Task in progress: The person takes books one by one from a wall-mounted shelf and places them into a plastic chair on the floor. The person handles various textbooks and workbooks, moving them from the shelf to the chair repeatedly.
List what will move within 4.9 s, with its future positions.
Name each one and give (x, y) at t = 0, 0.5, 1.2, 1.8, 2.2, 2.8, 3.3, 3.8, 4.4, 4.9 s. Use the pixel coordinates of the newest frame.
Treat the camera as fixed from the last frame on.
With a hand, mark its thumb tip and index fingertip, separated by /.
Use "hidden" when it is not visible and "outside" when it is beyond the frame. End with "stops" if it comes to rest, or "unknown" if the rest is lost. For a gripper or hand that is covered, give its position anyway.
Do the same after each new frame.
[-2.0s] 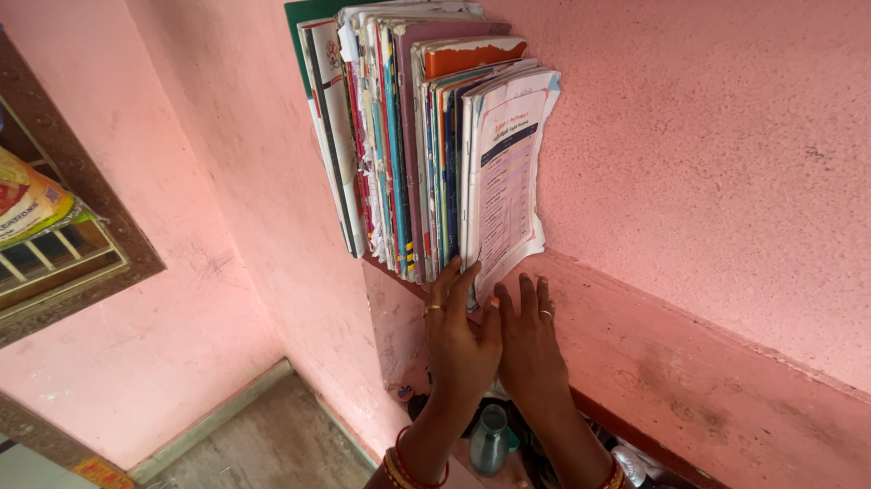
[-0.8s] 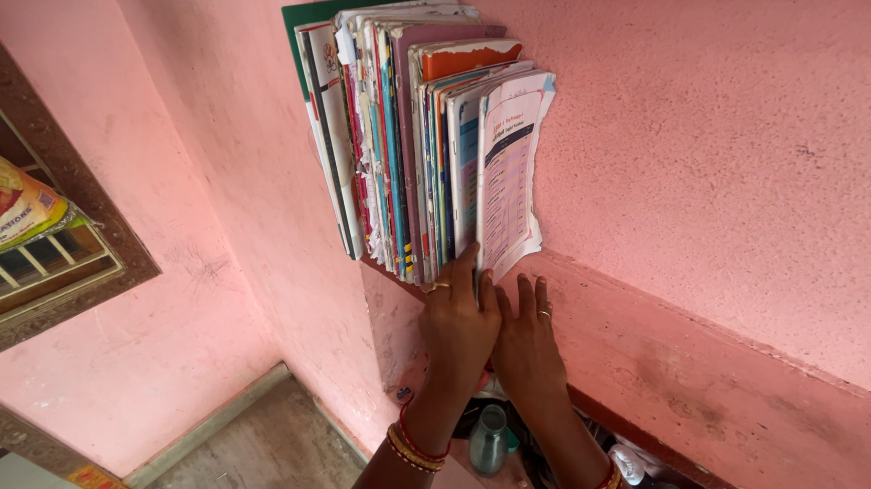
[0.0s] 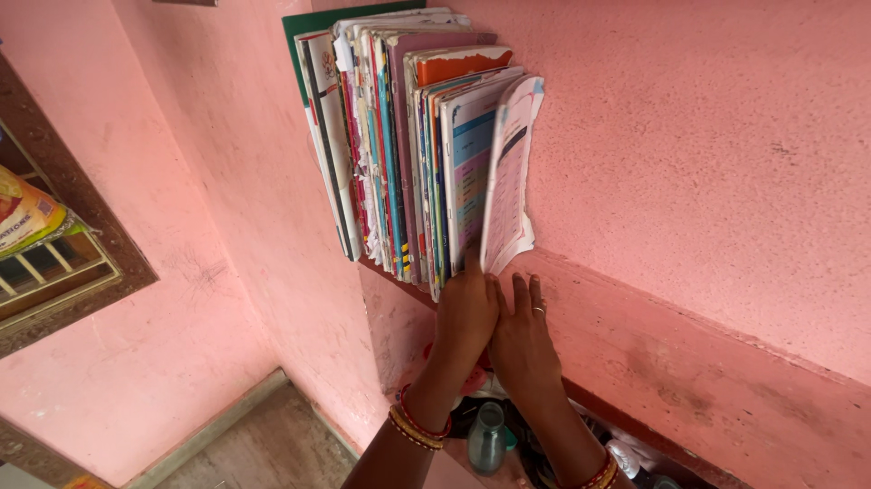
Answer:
white and pink English workbook: (510, 179) (493, 207) (517, 286) (580, 325) (570, 339) (529, 369) outside outside hidden hidden
left hand: (489, 272)/(475, 248) (480, 298)/(475, 278) (456, 365)/(460, 328) (509, 344)/(521, 331) (510, 373)/(512, 354) (436, 428)/(432, 390) outside unknown
right hand: (492, 323)/(496, 277) (536, 305)/(567, 268) (657, 369)/(650, 303) (643, 401)/(648, 353) (625, 404)/(632, 357) (599, 429)/(603, 387) outside outside unknown

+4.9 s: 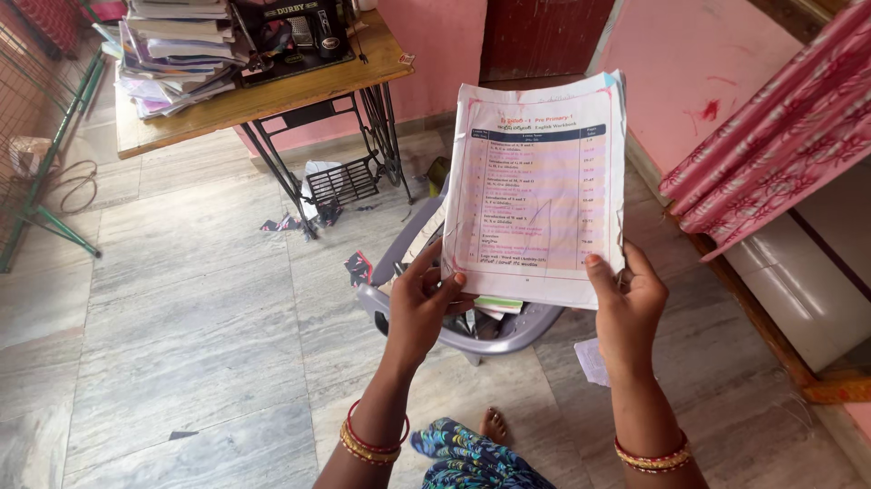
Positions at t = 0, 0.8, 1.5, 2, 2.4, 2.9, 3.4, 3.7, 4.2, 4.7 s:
white and pink English workbook: (535, 194) (483, 256) stops
left hand: (459, 276)/(447, 238) (508, 319)/(478, 270) (520, 449)/(517, 386) outside outside unknown
right hand: (592, 256)/(601, 234) (539, 274)/(547, 261) (523, 390)/(530, 364) outside outside unknown

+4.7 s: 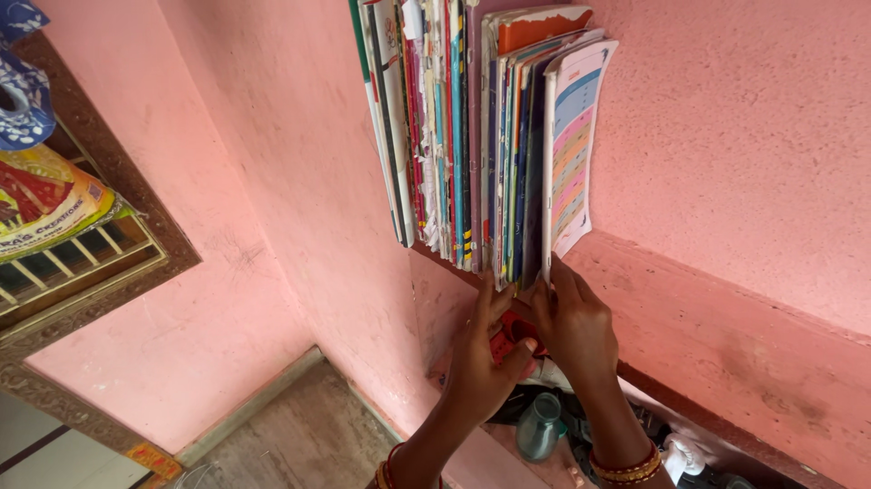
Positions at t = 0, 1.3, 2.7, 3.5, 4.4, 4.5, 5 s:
book with colorful striped contents page: (573, 156) (543, 183) (392, 423) outside outside outside hidden
left hand: (530, 343)/(485, 268) (507, 297)/(501, 274) outside outside unknown
right hand: (541, 285)/(553, 261) (524, 312)/(520, 284) (482, 415)/(471, 357) outside outside outside outside

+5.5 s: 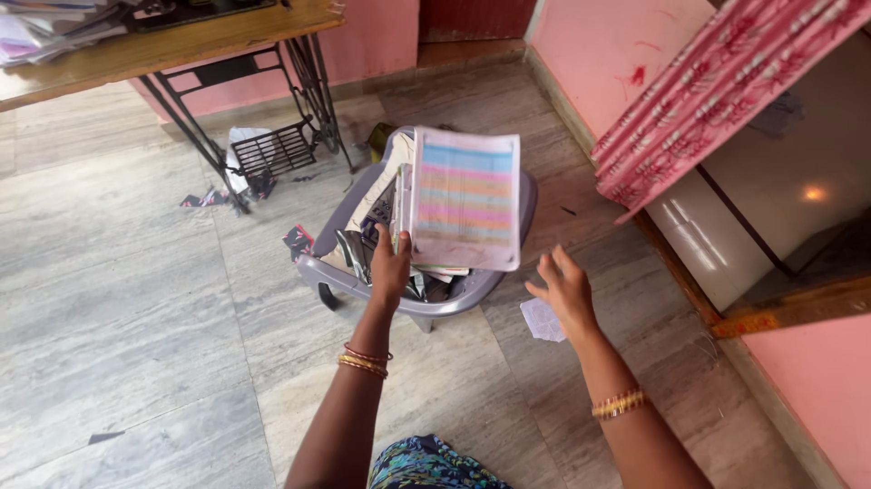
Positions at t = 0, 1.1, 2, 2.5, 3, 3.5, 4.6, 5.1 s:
book with colorful striped contents page: (465, 200) (452, 239) stops
left hand: (406, 228)/(377, 218) (562, 362)/(551, 319) outside unknown
right hand: (542, 254)/(543, 253) (587, 367)/(579, 353) outside unknown

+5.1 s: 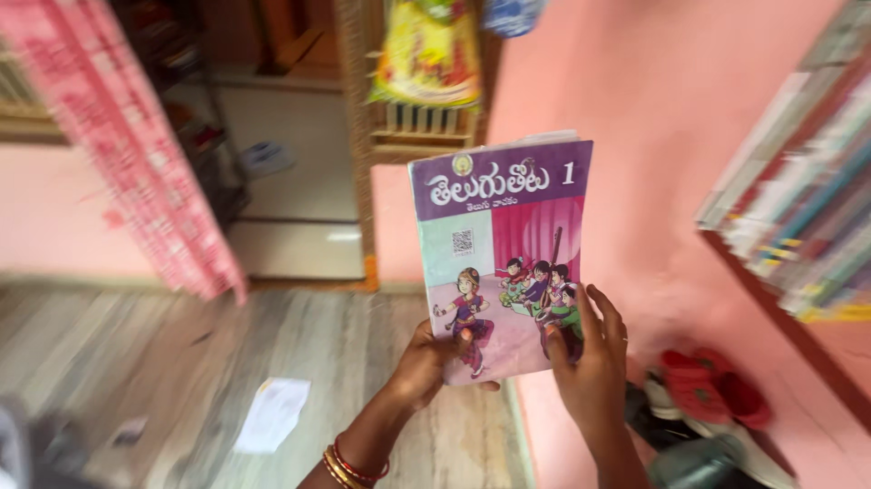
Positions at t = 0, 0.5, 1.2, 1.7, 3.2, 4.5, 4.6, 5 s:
purple Telugu textbook: (504, 258) (254, 353) outside outside hidden hidden hidden hidden
left hand: (471, 332)/(482, 321) (259, 425)/(270, 402) outside outside (340, 383)/(370, 375) (739, 300)/(751, 243) (749, 290)/(764, 229) (862, 229)/(867, 166)
right hand: (551, 332)/(581, 287) (359, 391)/(357, 378) outside outside/(4, 488) (409, 365)/(396, 343) (803, 328)/(814, 304) (826, 319)/(839, 298) (827, 277)/(870, 253)

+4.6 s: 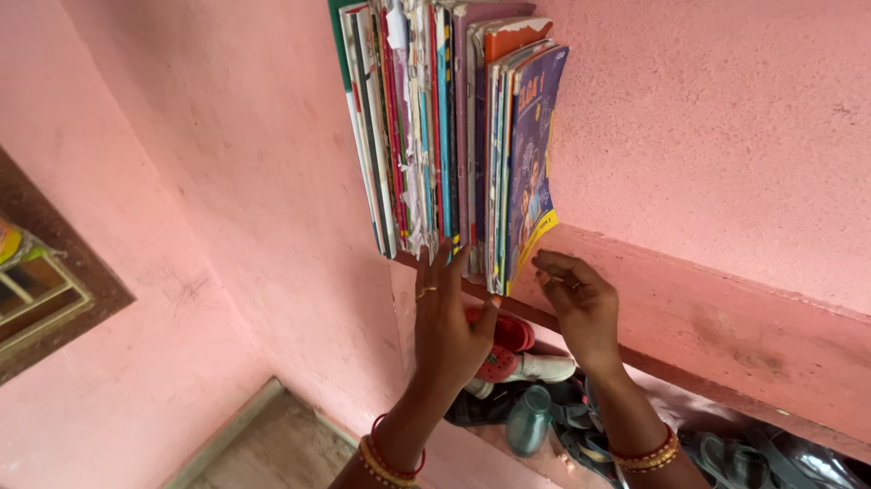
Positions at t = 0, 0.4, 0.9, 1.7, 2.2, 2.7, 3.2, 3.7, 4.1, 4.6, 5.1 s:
dark blue textbook with yellow strip: (533, 166) (533, 166) (533, 166) (533, 166) (542, 176) (551, 174) (538, 148) (539, 153) (554, 169) (556, 170) (544, 143)
thin pale blue-green book: (506, 179) (506, 179) (506, 179) (506, 179) (506, 179) (506, 179) (506, 179) (506, 179) (532, 163) (536, 167) (524, 168)
left hand: (492, 301)/(466, 247) (525, 211)/(492, 158) (506, 222)/(499, 180) (498, 224)/(496, 184) (496, 222)/(494, 183) (497, 222)/(493, 181) (498, 222)/(495, 186) (498, 223)/(495, 185) (496, 223)/(495, 186) (492, 225)/(495, 184) (505, 238)/(484, 185)
right hand: (547, 279)/(542, 257) (526, 248)/(535, 212) (516, 264)/(534, 219) (515, 265)/(532, 226) (541, 260)/(535, 242) (545, 259)/(536, 246) (510, 273)/(528, 232) (512, 273)/(529, 233) (528, 269)/(532, 244) (530, 268)/(533, 244) (506, 274)/(532, 228)

